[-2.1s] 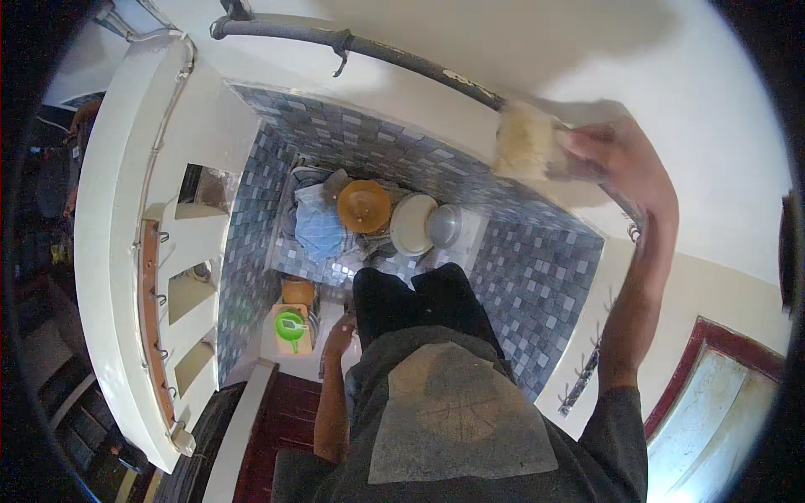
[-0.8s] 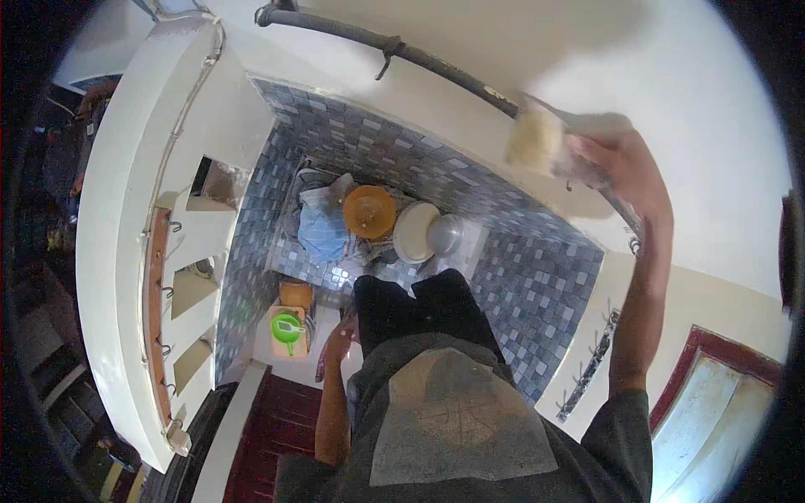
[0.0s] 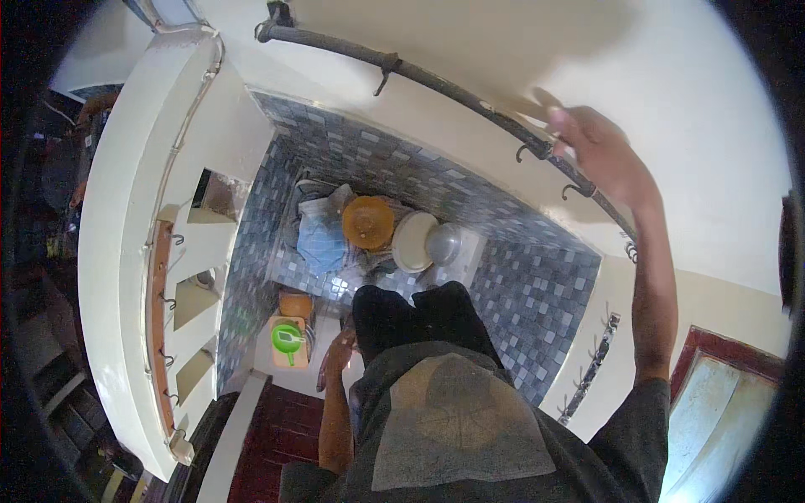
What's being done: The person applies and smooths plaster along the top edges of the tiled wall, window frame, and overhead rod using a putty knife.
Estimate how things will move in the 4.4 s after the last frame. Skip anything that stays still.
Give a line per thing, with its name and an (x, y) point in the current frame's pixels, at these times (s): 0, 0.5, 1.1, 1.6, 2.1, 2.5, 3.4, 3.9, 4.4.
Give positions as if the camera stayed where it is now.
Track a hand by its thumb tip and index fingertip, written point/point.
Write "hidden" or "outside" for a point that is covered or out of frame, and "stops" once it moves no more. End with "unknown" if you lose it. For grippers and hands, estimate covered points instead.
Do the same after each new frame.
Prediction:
wide paintbrush with pale bristles and dark handle: (550, 128) (545, 135) (518, 136) (536, 151) (528, 142) (495, 114) (474, 98) (485, 128) (405, 67)
left hand: (349, 336)/(347, 327) (353, 330)/(353, 327) (356, 331)/(357, 326) (353, 335)/(353, 330) (351, 334)/(352, 331) (348, 336)/(348, 330) (346, 327)/(350, 322) (355, 329)/(354, 321) (349, 314)/(351, 305)
right hand: (558, 112)/(564, 132) (556, 117)/(568, 133) (534, 129)/(549, 124) (551, 148)/(561, 145) (530, 128)/(540, 131) (501, 100)/(516, 105) (481, 96)/(484, 100) (486, 101)/(511, 124) (409, 85)/(444, 63)

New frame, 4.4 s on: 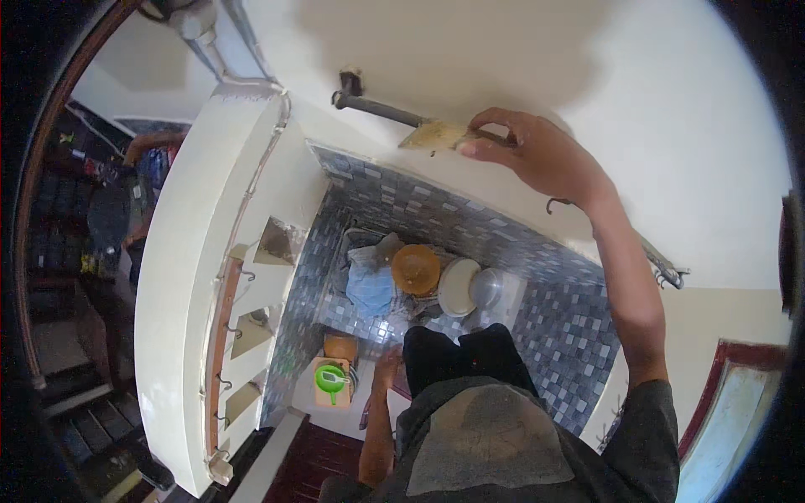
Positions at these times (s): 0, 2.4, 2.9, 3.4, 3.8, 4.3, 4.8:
wide paintbrush with pale bristles and dark handle: (458, 137) (674, 296) (673, 294) (670, 296) (668, 292) (667, 290) (683, 287)
left hand: (398, 354)/(400, 346) (595, 299)/(597, 289) (589, 310)/(588, 301) (581, 319)/(580, 310) (577, 322)/(575, 315) (572, 327)/(570, 320) (567, 330)/(564, 324)
right hand: (464, 155)/(486, 130) (682, 297)/(683, 298) (679, 292)/(681, 293) (674, 298)/(676, 301) (677, 294)/(678, 300) (680, 290)/(678, 291) (687, 283)/(685, 286)

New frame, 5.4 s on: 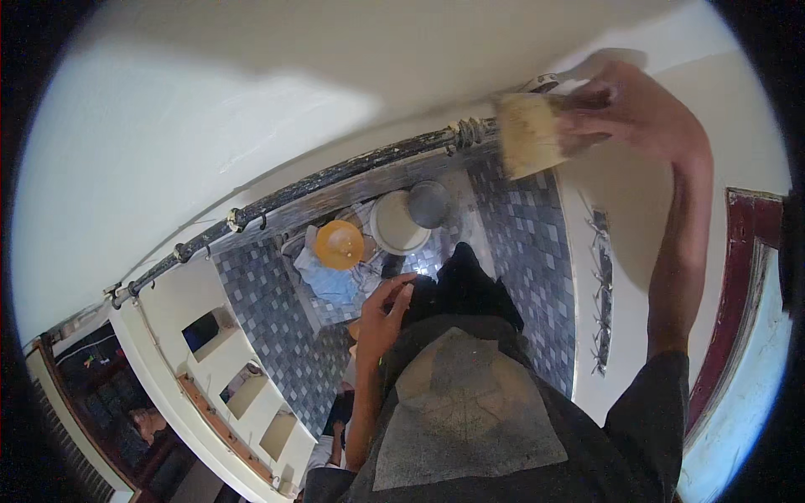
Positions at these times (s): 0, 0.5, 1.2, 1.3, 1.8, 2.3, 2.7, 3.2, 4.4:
wide paintbrush with pale bristles and dark handle: (556, 128) (573, 132) (527, 143) (558, 138) (527, 159) (507, 148) (551, 134) (498, 160) (574, 165)
left hand: (409, 288)/(410, 276) (410, 292)/(412, 278) (407, 297)/(411, 284) (407, 297)/(410, 284) (412, 296)/(415, 284) (408, 299)/(412, 288) (410, 301)/(414, 289) (405, 295)/(409, 283) (394, 295)/(396, 284)
right hand: (564, 124)/(574, 102) (573, 127)/(584, 106) (551, 142)/(569, 114) (555, 144)/(565, 120) (541, 161)/(552, 141) (541, 134)/(545, 107) (553, 137)/(554, 113) (523, 152)/(540, 129) (588, 157)/(598, 154)

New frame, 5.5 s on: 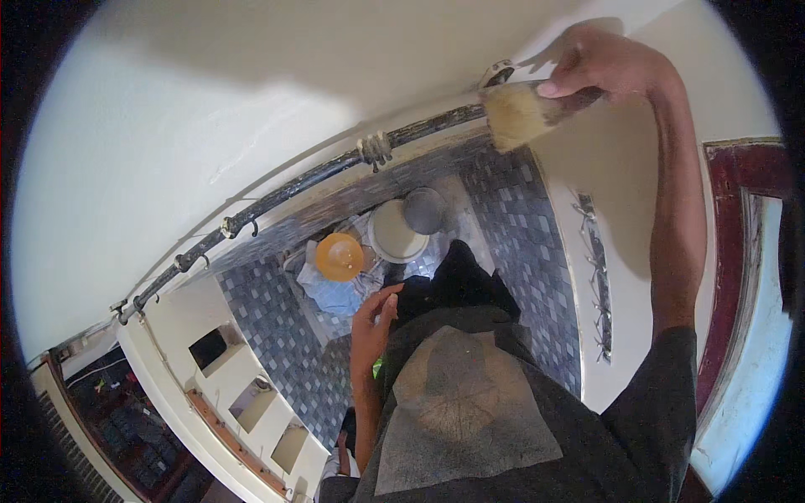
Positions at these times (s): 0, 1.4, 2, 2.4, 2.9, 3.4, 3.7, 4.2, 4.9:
wide paintbrush with pale bristles and dark handle: (540, 108) (512, 128) (466, 168) (403, 267) (446, 193) (482, 173) (488, 165) (462, 166) (462, 166)
left hand: (391, 298)/(395, 288) (399, 298)/(403, 288) (397, 300)/(399, 287) (397, 300)/(386, 283) (383, 323)/(377, 309) (370, 335)/(367, 323) (370, 342)/(368, 331) (378, 339)/(376, 328) (376, 336)/(375, 326)
right hand: (535, 88)/(559, 90) (515, 127)/(517, 116) (482, 173)/(487, 163) (419, 277)/(419, 262) (448, 201)/(452, 197) (479, 180)/(488, 180) (490, 167)/(493, 172) (462, 172)/(468, 176) (462, 172)/(467, 173)

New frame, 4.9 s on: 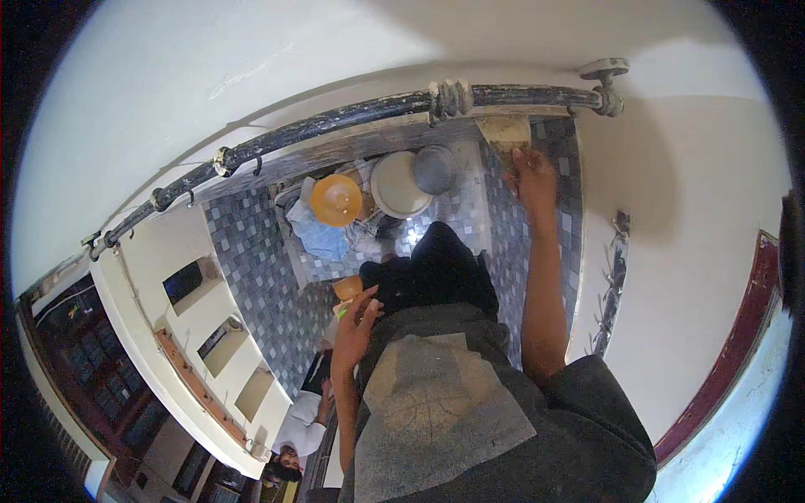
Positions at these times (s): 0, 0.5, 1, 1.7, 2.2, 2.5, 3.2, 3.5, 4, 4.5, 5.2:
wide paintbrush with pale bristles and dark handle: (511, 142) (509, 136) (523, 141) (515, 133) (501, 133) (489, 157) (470, 137) (470, 134) (459, 190) (529, 264) (567, 370)
left hand: (374, 302)/(373, 288) (375, 300)/(376, 286) (376, 299)/(378, 284) (383, 297)/(383, 283) (384, 296)/(386, 283) (380, 297)/(384, 285) (372, 299)/(374, 285) (373, 298)/(377, 285) (370, 282)/(371, 268) (374, 250)/(376, 230) (422, 267)/(423, 249)
right hand: (511, 149)/(513, 150) (512, 141)/(512, 147) (525, 146)/(531, 148) (510, 143)/(517, 144) (503, 142)/(511, 146) (481, 172)/(491, 162) (471, 144)/(473, 152) (468, 147)/(479, 146) (464, 197)/(468, 194) (523, 274)/(522, 271) (559, 376)/(559, 377)

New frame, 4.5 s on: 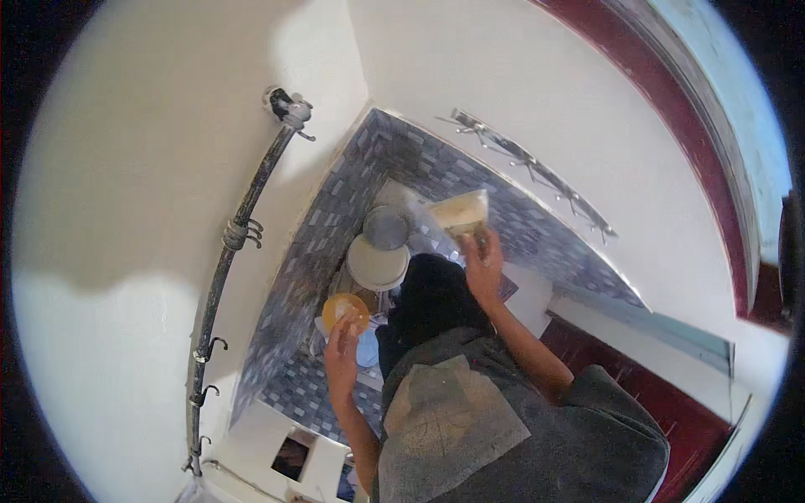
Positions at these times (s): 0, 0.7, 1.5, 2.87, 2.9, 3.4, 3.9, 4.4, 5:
wide paintbrush with pale bristles and dark handle: (465, 224) (594, 253) (617, 244) (626, 238) (628, 240) (619, 230) (620, 226) (619, 228) (537, 304)
left hand: (351, 327)/(346, 314) (383, 310)/(379, 297) (428, 298)/(428, 287) (437, 314)/(437, 303) (436, 314)/(438, 303) (435, 310)/(436, 303) (431, 311)/(433, 304) (430, 309)/(432, 302) (473, 317)/(469, 283)
right hand: (467, 236)/(470, 232) (593, 264)/(596, 264) (619, 259)/(625, 254) (629, 253)/(635, 249) (628, 254)/(635, 248) (623, 246)/(630, 241) (622, 241)/(627, 235) (620, 241)/(626, 235) (540, 312)/(546, 309)

